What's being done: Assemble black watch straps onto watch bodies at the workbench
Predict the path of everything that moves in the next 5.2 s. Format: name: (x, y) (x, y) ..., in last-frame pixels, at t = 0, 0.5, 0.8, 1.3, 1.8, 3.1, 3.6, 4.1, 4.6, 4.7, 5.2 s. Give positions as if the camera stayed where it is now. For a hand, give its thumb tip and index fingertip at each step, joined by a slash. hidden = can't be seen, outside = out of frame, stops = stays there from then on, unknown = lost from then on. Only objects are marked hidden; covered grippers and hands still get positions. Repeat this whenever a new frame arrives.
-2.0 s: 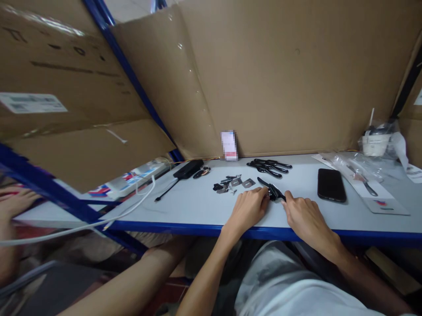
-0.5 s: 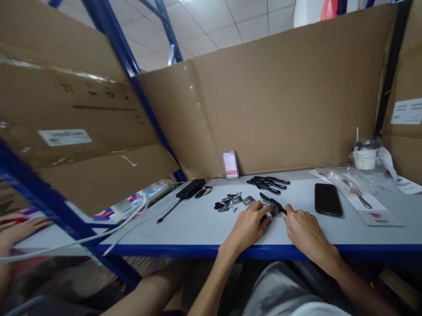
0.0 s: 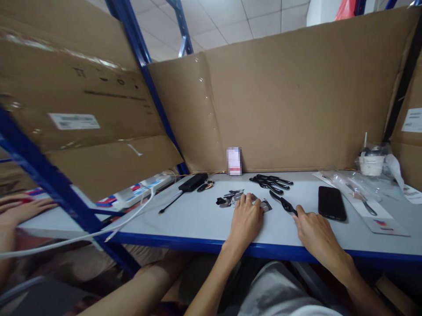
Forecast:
black watch strap with frame: (286, 204) (284, 205) (283, 206) (275, 212) (273, 211) (271, 213) (260, 207) (262, 204) (262, 202) (263, 201) (269, 202)
left hand: (261, 207)/(260, 207) (261, 210)/(267, 201) (246, 206)/(249, 199) (255, 213)/(268, 199) (261, 213)/(268, 200) (263, 227)/(276, 221) (263, 209)/(265, 205) (265, 211)/(269, 201) (265, 212)/(269, 201) (265, 212)/(268, 201) (268, 214)/(272, 202)
right hand: (297, 217)/(298, 217) (295, 217)/(295, 214) (291, 217)/(294, 218) (287, 223)/(287, 219) (287, 223)/(287, 217) (288, 220)/(287, 220) (287, 219)/(286, 221) (288, 219)/(288, 220) (288, 219)/(287, 220) (288, 219)/(287, 220) (286, 221)/(281, 210)

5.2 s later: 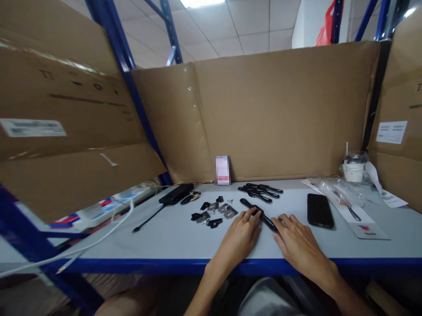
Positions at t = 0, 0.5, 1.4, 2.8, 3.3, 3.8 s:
right hand: (276, 232)/(271, 221) (275, 235)/(270, 232) (279, 233)/(274, 234) (278, 213)/(272, 213) unknown

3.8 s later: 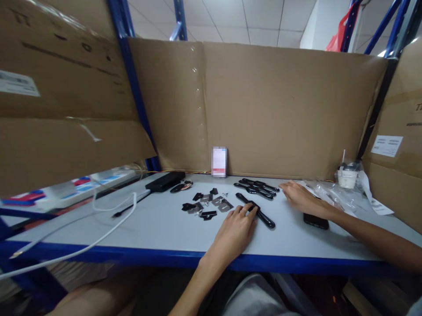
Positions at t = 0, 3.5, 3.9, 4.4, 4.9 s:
right hand: (287, 192)/(283, 196) (270, 225)/(271, 224) stops

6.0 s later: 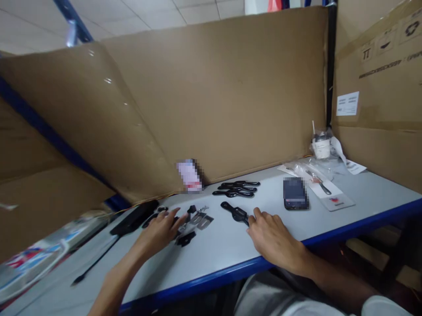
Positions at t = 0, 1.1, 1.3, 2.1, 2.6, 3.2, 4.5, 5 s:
black watch strap with frame: (239, 214) (238, 214) (238, 214) (237, 214) (239, 217) (243, 214) (230, 206) (234, 204)
small black plastic piece: (164, 235) (164, 235) (164, 235) (160, 225) (179, 217) (194, 221) (195, 216) (203, 214)
left hand: (180, 219)/(181, 212) (164, 238)/(172, 225) (171, 233)/(179, 221) (175, 219)/(167, 229) (195, 207)/(188, 213) (211, 208)/(206, 214) (214, 205)/(212, 210) (217, 209)/(215, 202)
right hand: (251, 227)/(251, 225) (252, 227)/(254, 224) (251, 227)/(254, 224) (252, 227)/(254, 224) (254, 226)/(253, 224) (256, 226)/(256, 224) (236, 221)/(255, 235) (246, 207)/(241, 224)

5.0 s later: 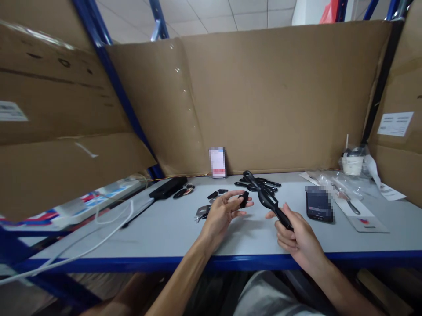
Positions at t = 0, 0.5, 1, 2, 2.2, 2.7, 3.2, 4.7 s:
black watch strap with frame: (267, 198) (270, 198) (265, 199) (264, 202) (265, 202) (274, 196) (251, 216) (268, 198)
small black plastic piece: (243, 199) (245, 197) (253, 197) (256, 205) (256, 205) (249, 196) (242, 201) (233, 191)
left hand: (246, 199)/(244, 193) (247, 197)/(242, 195) (255, 195)/(246, 199) (263, 201)/(257, 206) (265, 203)/(257, 205) (253, 196)/(245, 200) (246, 202)/(244, 205) (233, 190)/(232, 200)
right hand: (280, 204)/(269, 218) (273, 211)/(275, 222) (268, 215)/(270, 224) (268, 218)/(271, 226) (267, 218)/(270, 227) (274, 211)/(277, 220) (262, 224)/(264, 235) (274, 211)/(274, 219)

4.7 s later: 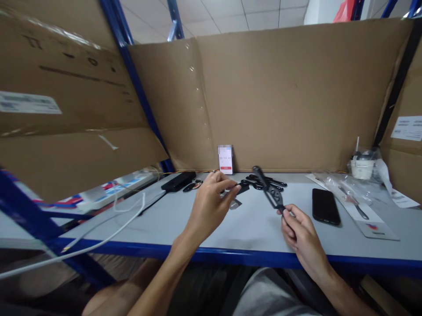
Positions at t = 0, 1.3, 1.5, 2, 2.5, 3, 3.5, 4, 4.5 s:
small black plastic piece: (243, 187) (249, 204) (247, 207) (250, 199) (250, 199) (250, 199) (250, 199) (250, 199) hidden
small gray metal plate: hidden hidden hidden (210, 204) (210, 204) (207, 200) (210, 192) (242, 194) (249, 195)
left hand: (241, 187)/(239, 197) (250, 200)/(247, 205) (245, 204)/(245, 207) (212, 191)/(214, 187) (206, 208)/(211, 201) (209, 206)/(206, 198) (213, 193)/(210, 195) (243, 189)/(239, 191) (252, 197)/(246, 198)

